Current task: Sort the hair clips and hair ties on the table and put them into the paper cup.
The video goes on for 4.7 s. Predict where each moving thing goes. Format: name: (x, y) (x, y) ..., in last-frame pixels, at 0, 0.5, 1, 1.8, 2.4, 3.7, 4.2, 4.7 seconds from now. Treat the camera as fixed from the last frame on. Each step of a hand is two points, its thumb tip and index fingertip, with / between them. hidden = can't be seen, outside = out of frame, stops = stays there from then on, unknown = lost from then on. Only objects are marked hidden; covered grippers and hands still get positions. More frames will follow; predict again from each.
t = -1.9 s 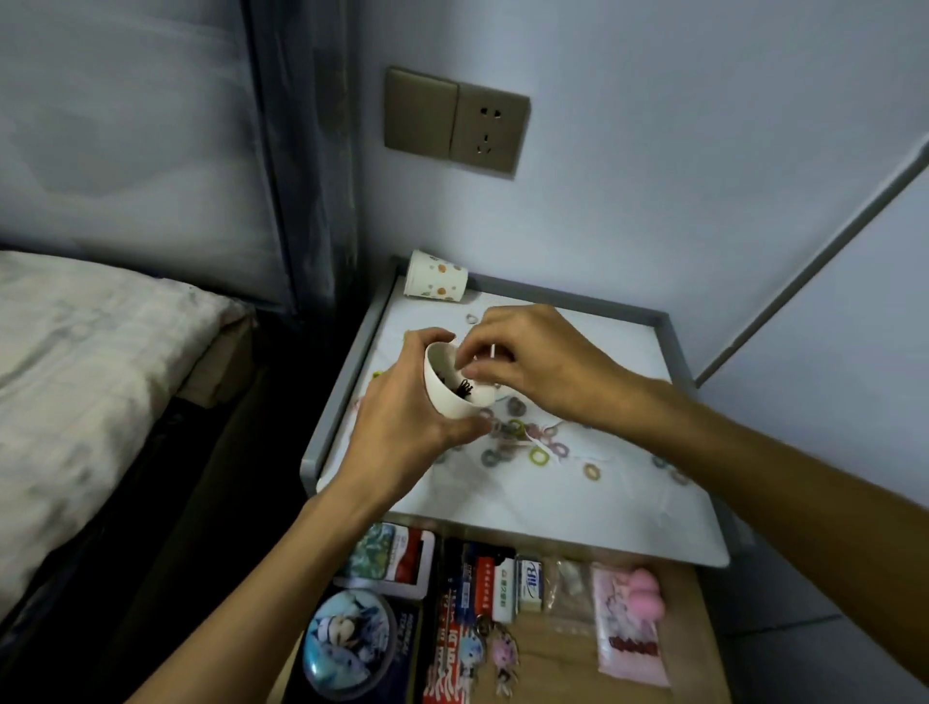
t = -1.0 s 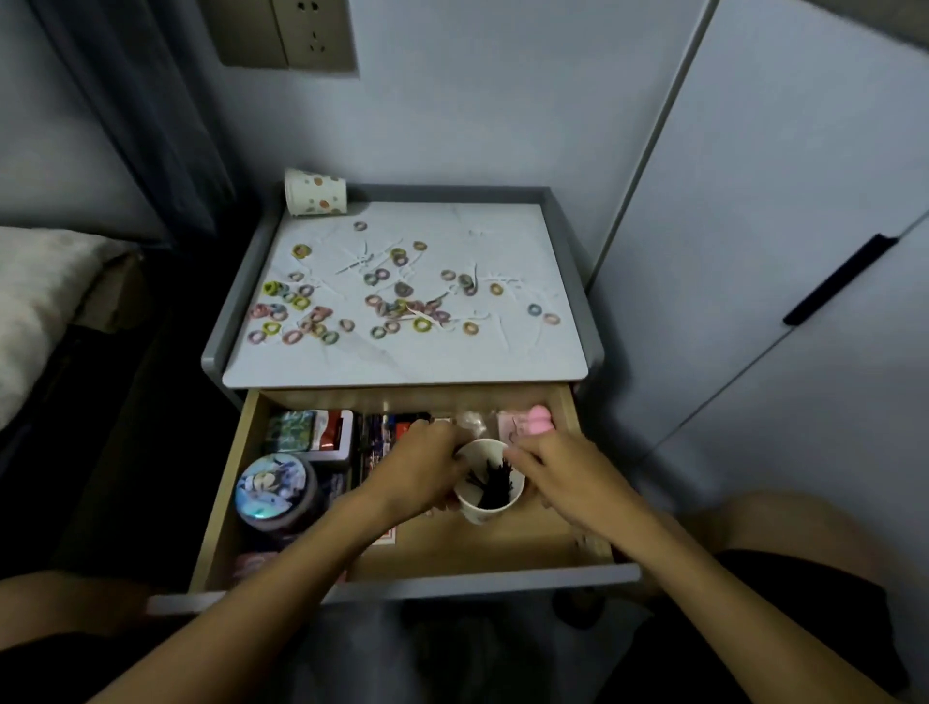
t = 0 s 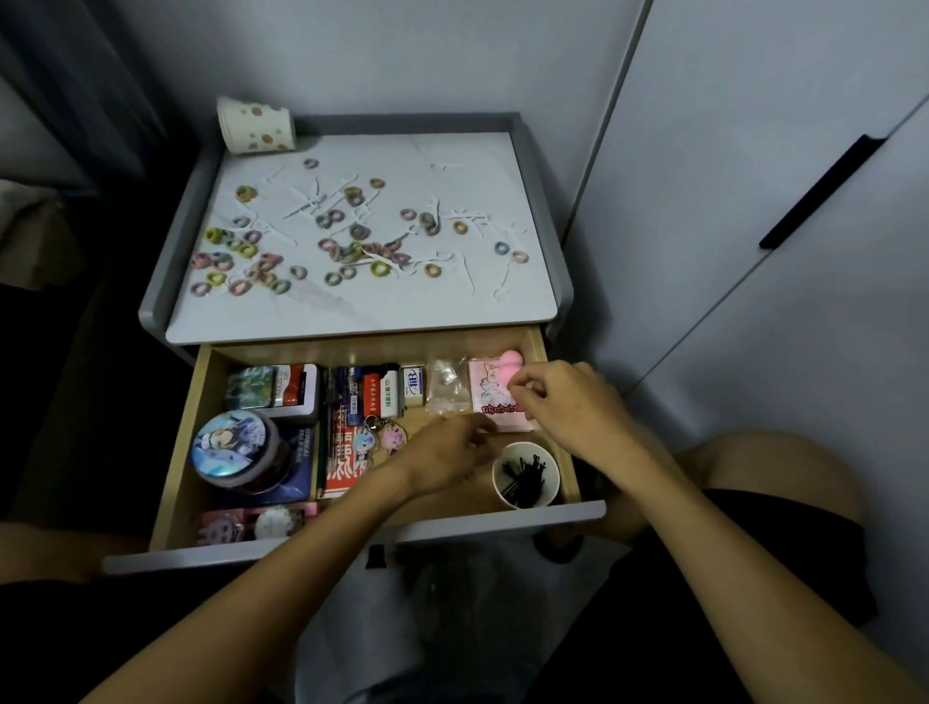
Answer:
paper cup with cartoon print: hidden hidden (223, 120) (176, 96) (254, 156) (345, 275) stops
paper cup with orange fruit print: (257, 126) (257, 126) (250, 121) (275, 117) (236, 133) stops
left hand: (496, 443)/(499, 424) (276, 250)/(289, 250) (203, 130)/(205, 127) (119, 85)/(139, 93) (225, 109)/(229, 114) (375, 266)/(345, 220) stops
right hand: (511, 385)/(506, 381) (362, 271)/(354, 267) (259, 149)/(253, 93) (282, 151)/(268, 110) (269, 137)/(262, 151) (503, 222)/(509, 226) (514, 232)/(526, 235) (479, 221)/(499, 214)

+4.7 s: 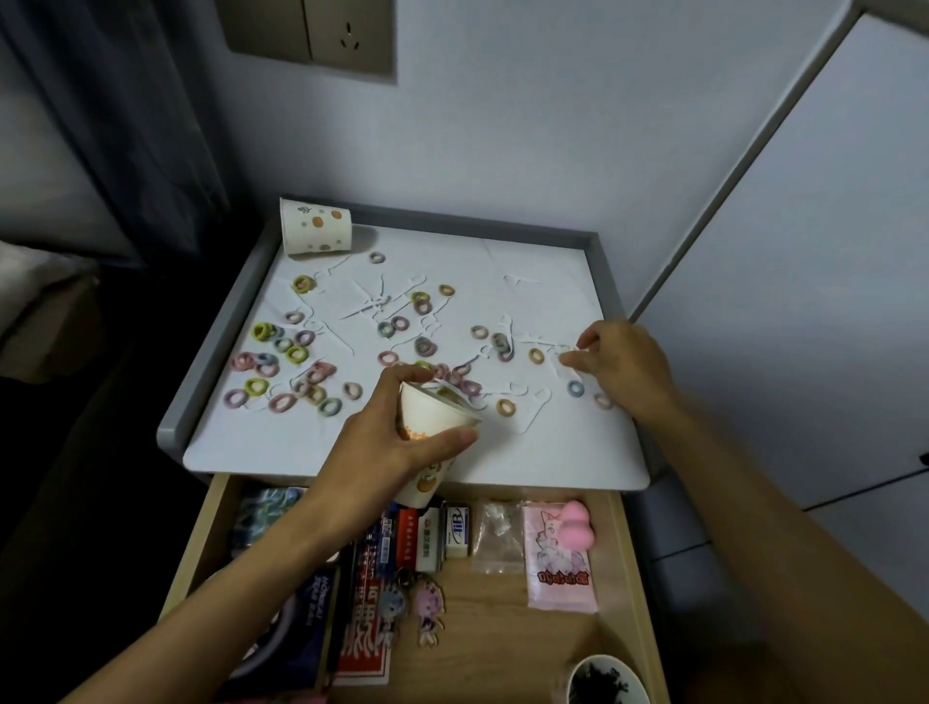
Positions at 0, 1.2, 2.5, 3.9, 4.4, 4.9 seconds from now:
paper cup with cartoon print: (433, 435) (431, 433) (427, 414) (415, 407) stops
bunch of white floss picks: (555, 347) (567, 350) (444, 412) hidden hidden hidden
left hand: (472, 431)/(438, 370) (467, 427)/(436, 368) (467, 459)/(426, 347) (459, 452)/(405, 341) (462, 446)/(413, 338) (459, 441)/(409, 337)
right hand: (562, 355)/(582, 348) (584, 342)/(597, 353) (441, 414)/(416, 420) (550, 376)/(560, 363) (571, 369)/(550, 362) (541, 404)/(540, 401)

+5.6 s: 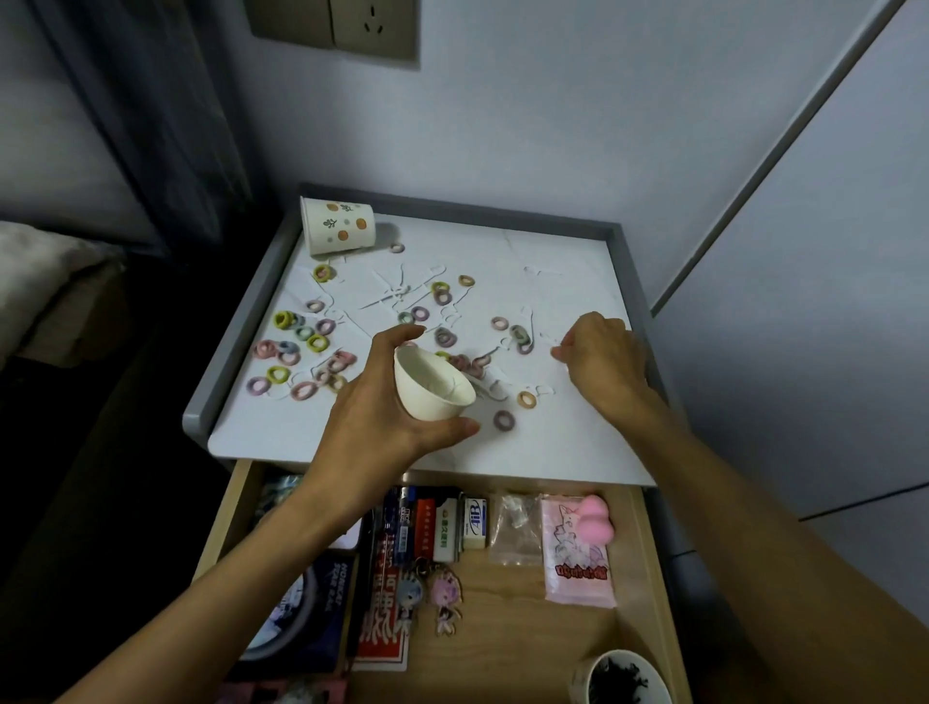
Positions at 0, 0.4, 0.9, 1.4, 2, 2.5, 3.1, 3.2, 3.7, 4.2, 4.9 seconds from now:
paper cup with cartoon print: (431, 386) (431, 387) (429, 392) (414, 357) (373, 327) (377, 330) (370, 330) (372, 330) (392, 351) stops
bunch of white floss picks: (557, 347) (568, 316) (466, 379) hidden hidden hidden hidden hidden hidden hidden hidden
bunch of white floss picks: hidden hidden hidden hidden (532, 277) (527, 293) (489, 347) (495, 324) (403, 355) hidden hidden
white floss pick: hidden hidden hidden hidden hidden hidden (459, 379) (459, 379) (459, 379) (459, 379) (495, 322)
left hand: (476, 426)/(427, 323) (476, 428)/(425, 325) (477, 436)/(429, 325) (460, 401)/(408, 301) (425, 369)/(362, 266) (426, 372)/(364, 272) (422, 371)/(357, 271) (425, 372)/(360, 272) (447, 393)/(391, 287) (435, 395)/(378, 282) (437, 393)/(382, 285)
right hand: (555, 346)/(574, 349) (570, 314)/(576, 321) (442, 396)/(424, 376) (524, 321)/(554, 325) (537, 279)/(547, 279) (543, 294)/(545, 289) (491, 349)/(495, 340) (497, 329)/(503, 320) (405, 356)/(397, 359) (501, 398)/(505, 367) (517, 338)/(518, 330)

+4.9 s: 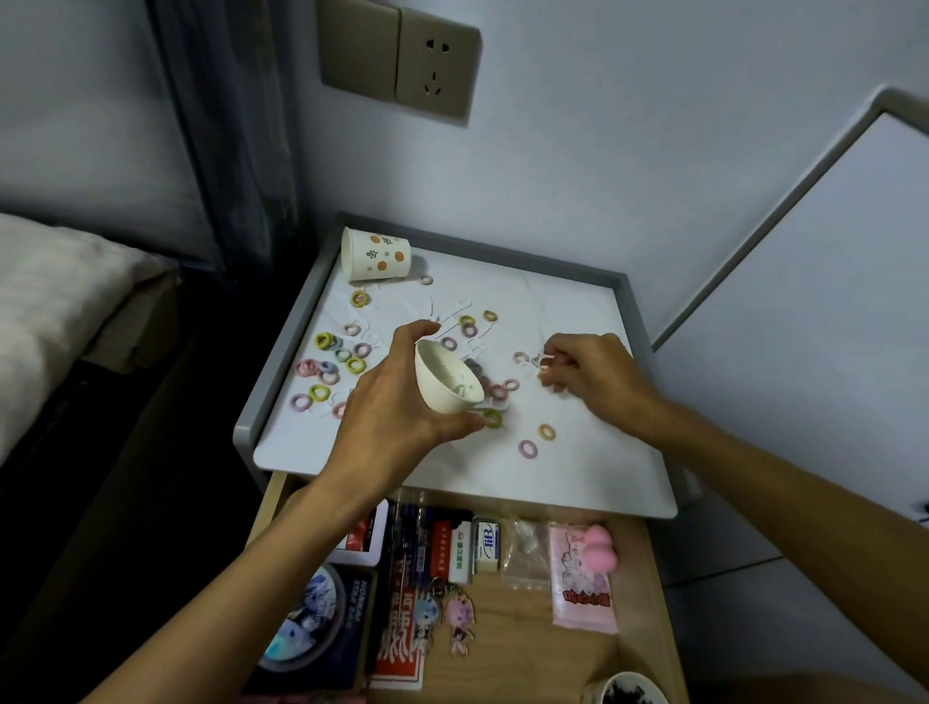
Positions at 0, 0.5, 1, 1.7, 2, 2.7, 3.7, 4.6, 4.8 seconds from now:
paper cup with cartoon print: (447, 379) (456, 386) (451, 382) (396, 348) (391, 346) (401, 348) (390, 337) (382, 336) (393, 343)
white floss pick: (539, 361) (466, 381) hidden hidden hidden hidden hidden hidden hidden
bunch of white floss picks: hidden hidden hidden (490, 404) (469, 401) (519, 394) (492, 339) (472, 267) (419, 301)
left hand: (487, 422)/(442, 321) (492, 431)/(451, 330) (489, 424)/(440, 322) (445, 390)/(386, 287) (439, 387)/(378, 286) (450, 388)/(386, 287) (442, 375)/(379, 280) (433, 373)/(373, 278) (444, 379)/(382, 282)
right hand: (544, 374)/(544, 367) (500, 347)/(476, 341) (486, 361)/(465, 355) (493, 376)/(488, 371) (482, 407)/(486, 403) (511, 413)/(511, 394) (504, 338)/(500, 335) (480, 270)/(467, 266) (432, 299)/(407, 290)

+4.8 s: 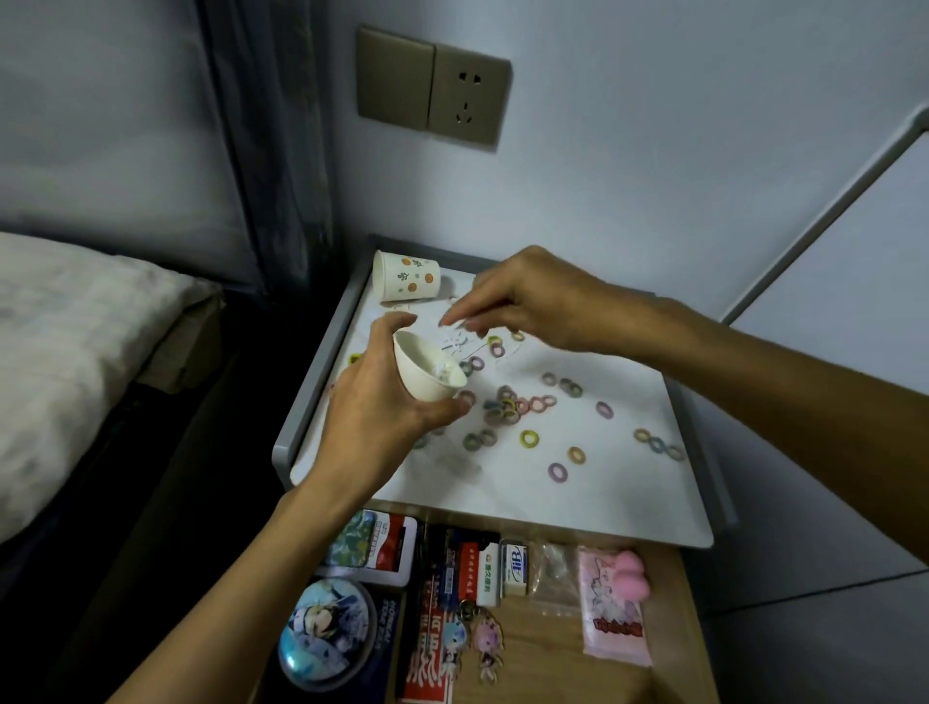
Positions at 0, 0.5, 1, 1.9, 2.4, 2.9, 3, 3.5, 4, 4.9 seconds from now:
paper cup with cartoon print: (428, 369) (422, 363) (397, 343) (401, 347) (406, 348) (405, 351) (405, 350) (417, 362) (365, 330) (360, 333)
bunch of white floss picks: hidden hidden (506, 365) (480, 340) (494, 353) (489, 342) (493, 309) hidden hidden hidden
left hand: (478, 405)/(418, 310) (474, 400)/(415, 308) (446, 380)/(387, 291) (451, 384)/(390, 292) (455, 383)/(393, 292) (453, 387)/(394, 295) (452, 386)/(394, 295) (463, 393)/(405, 291) (416, 363)/(339, 265) (410, 364)/(336, 270)
right hand: (466, 326)/(442, 316) (480, 311)/(468, 309) (517, 361)/(518, 362) (475, 352)/(480, 339) (503, 351)/(508, 350) (507, 343)/(502, 332) (494, 313)/(492, 314) (412, 354)/(409, 359) (430, 327)/(463, 322) (440, 349)/(442, 339)

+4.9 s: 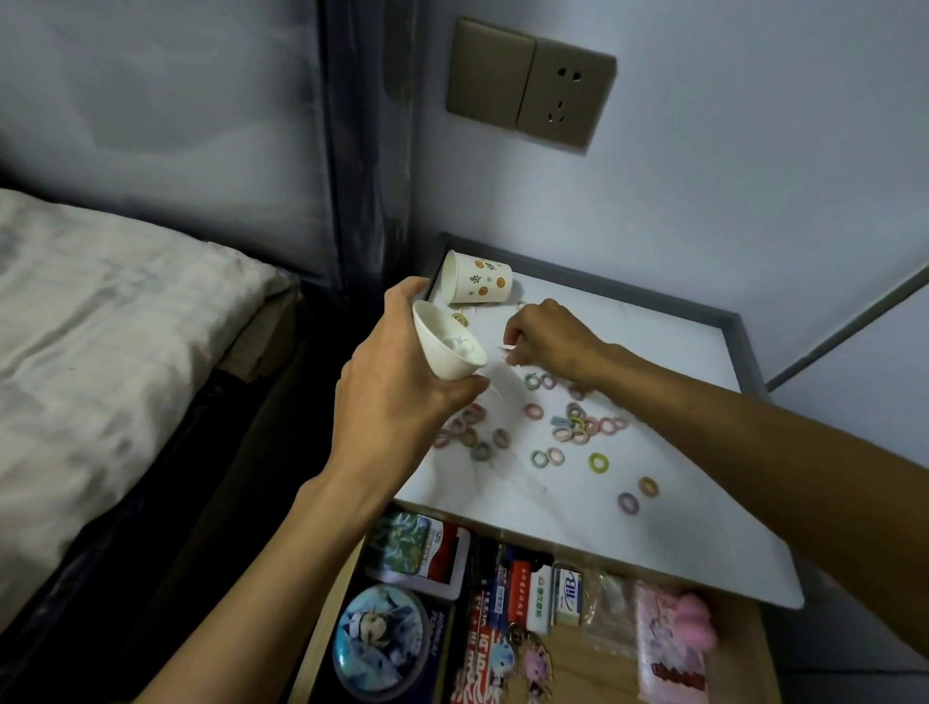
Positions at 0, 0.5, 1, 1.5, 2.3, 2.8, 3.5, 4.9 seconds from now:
paper cup with cartoon print: (447, 343) (457, 345) (457, 346) (467, 353) (387, 314) (388, 317) (387, 314) (371, 316)
bunch of white floss picks: (509, 347) (510, 347) (530, 327) (473, 334) hidden hidden hidden hidden
left hand: (496, 380)/(428, 275) (504, 384)/(444, 283) (504, 383)/(442, 283) (511, 393)/(453, 291) (443, 350)/(370, 261) (447, 350)/(369, 261) (443, 347)/(365, 260) (428, 341)/(347, 265)
right hand: (508, 359)/(510, 347) (510, 354)/(514, 344) (530, 339)/(522, 324) (470, 333)/(463, 340) (512, 354)/(518, 352) (505, 363)/(502, 355) (456, 401)/(457, 408) (434, 320)/(425, 318)

